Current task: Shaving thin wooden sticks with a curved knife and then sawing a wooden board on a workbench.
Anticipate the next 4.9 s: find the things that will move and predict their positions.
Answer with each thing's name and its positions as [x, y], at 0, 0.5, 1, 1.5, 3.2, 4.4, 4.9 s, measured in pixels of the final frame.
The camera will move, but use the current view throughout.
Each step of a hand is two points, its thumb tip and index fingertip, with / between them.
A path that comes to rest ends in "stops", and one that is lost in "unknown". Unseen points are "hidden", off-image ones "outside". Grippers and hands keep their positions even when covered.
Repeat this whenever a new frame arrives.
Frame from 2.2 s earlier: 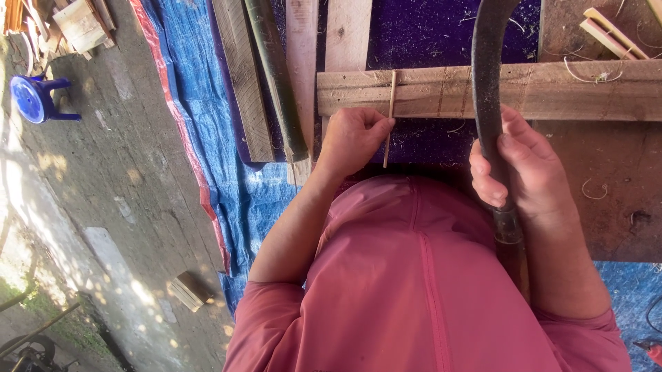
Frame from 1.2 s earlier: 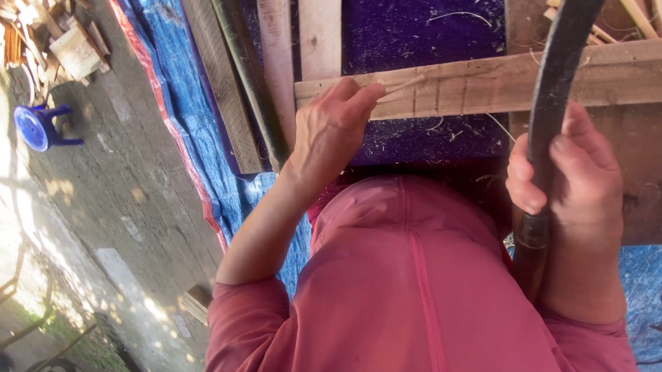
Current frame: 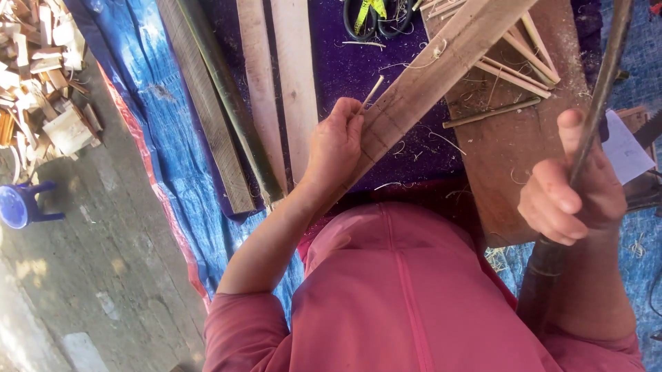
curved knife with long handle: [569, 191] [601, 186] [587, 163] [569, 161] [290, 119] [342, 82] [342, 82]
thin wooden stick: [361, 106] [400, 99] [378, 97] [317, 112] stops
long wooden board with saw marks: [434, 72] [463, 81] stops
white paper notebook: [625, 147] [625, 147] [625, 147] [625, 147] [625, 147] [583, 165] [619, 172]
left hand: [359, 117]/[362, 117] [396, 108]/[400, 107] [382, 104]/[385, 109] [314, 123]/[323, 110] [307, 167]/[279, 146] [322, 173]/[314, 149] [376, 158]/[372, 135]
right hand: [580, 164]/[565, 122] [614, 173]/[606, 124] [593, 147]/[584, 106] [579, 127]/[566, 97] [641, 85]/[647, 54] [588, 180]/[607, 182] [632, 186]/[647, 182]

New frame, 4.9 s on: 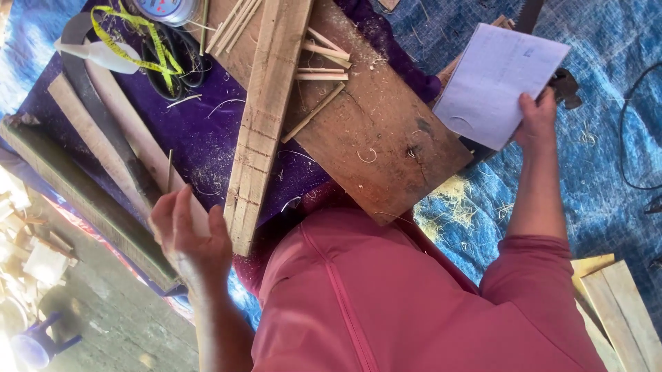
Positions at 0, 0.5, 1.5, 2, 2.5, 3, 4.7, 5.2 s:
long wooden board with saw marks: [268, 98] [268, 98] [268, 98] [268, 98] [268, 98] [268, 98] [396, 80] [406, 65]
white paper notebook: [501, 86] [551, 108] [95, 179] [35, 216] [232, 176] [581, 51] [499, 93] [499, 93]
hand saw with black handle: [529, 16] [526, 26] [520, 48] [464, 45] [208, 8] [296, 62] [621, 190] [488, 124]
left hand: [213, 200]/[187, 187] [481, 177]/[506, 114] [89, 280]/[25, 224] [96, 297]/[104, 270] [221, 212]/[212, 197] [186, 259]/[195, 224] [298, 172]/[285, 123] [403, 101]/[369, 44]
right hand: [520, 93]/[532, 83] [621, 106]/outside [482, 117]/[514, 89] [464, 136]/[463, 94] [355, 186]/[332, 105] [610, 74]/[628, 52] [622, 177]/[644, 188] [477, 238]/[487, 222]

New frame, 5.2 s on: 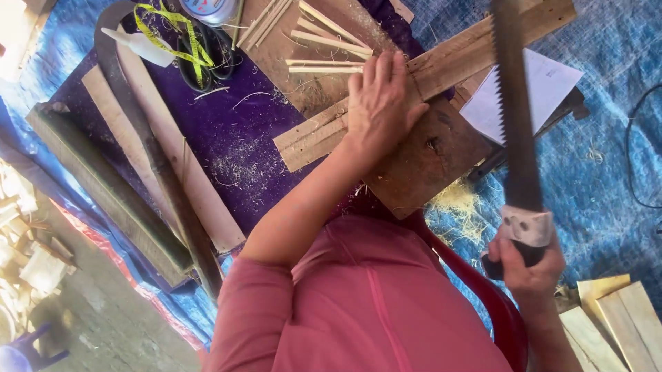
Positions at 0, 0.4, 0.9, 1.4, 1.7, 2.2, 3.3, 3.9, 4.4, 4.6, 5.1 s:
hand saw with black handle: [516, 119] [467, 116] [469, 119] [472, 118] [468, 110] [470, 113] [473, 127] [466, 113] [498, 121] [594, 93] [457, 96]
left hand: [426, 108]/[397, 54] [439, 100]/[418, 59] [445, 99]/[420, 49] [445, 94]/[418, 49] [449, 92]/[419, 50] [445, 92]/[417, 47] [445, 92]/[414, 56] [442, 91]/[411, 57] [434, 97]/[409, 49] [432, 92]/[435, 46] [429, 93]/[397, 53]
right hand: [500, 239]/[510, 223] [483, 237]/[497, 207] [484, 237]/[498, 210] [489, 239]/[502, 207] [483, 219]/[488, 194] [492, 232]/[505, 199] [500, 254]/[512, 223] [489, 228]/[505, 193] [524, 250]/[521, 250] [548, 232]/[555, 221] [492, 244]/[504, 211]

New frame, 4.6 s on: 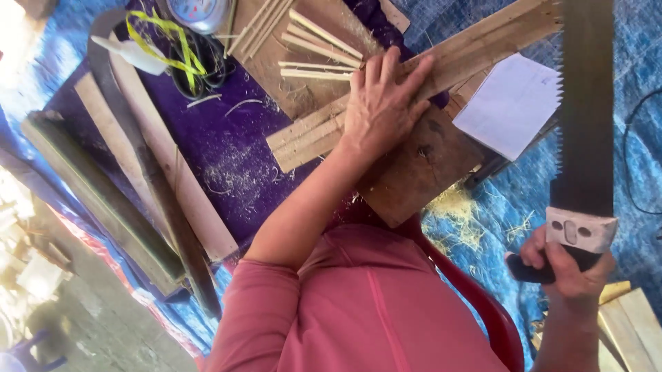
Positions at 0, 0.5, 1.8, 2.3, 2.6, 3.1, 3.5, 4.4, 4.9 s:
hand saw with black handle: [585, 103] [448, 110] [456, 101] [451, 110] [449, 104] [462, 133] [475, 107] [444, 76] [435, 72]
left hand: [425, 100]/[427, 55] [422, 102]/[390, 61] [431, 94]/[401, 58] [431, 92]/[402, 57] [428, 92]/[401, 59] stops
right hand: [544, 241]/[551, 230] [488, 253]/[500, 219] [484, 225]/[498, 189] [483, 227]/[496, 191] [477, 231]/[489, 192] [481, 218]/[492, 182] [495, 231]/[504, 200] [460, 199]/[475, 165] [457, 190]/[468, 151]

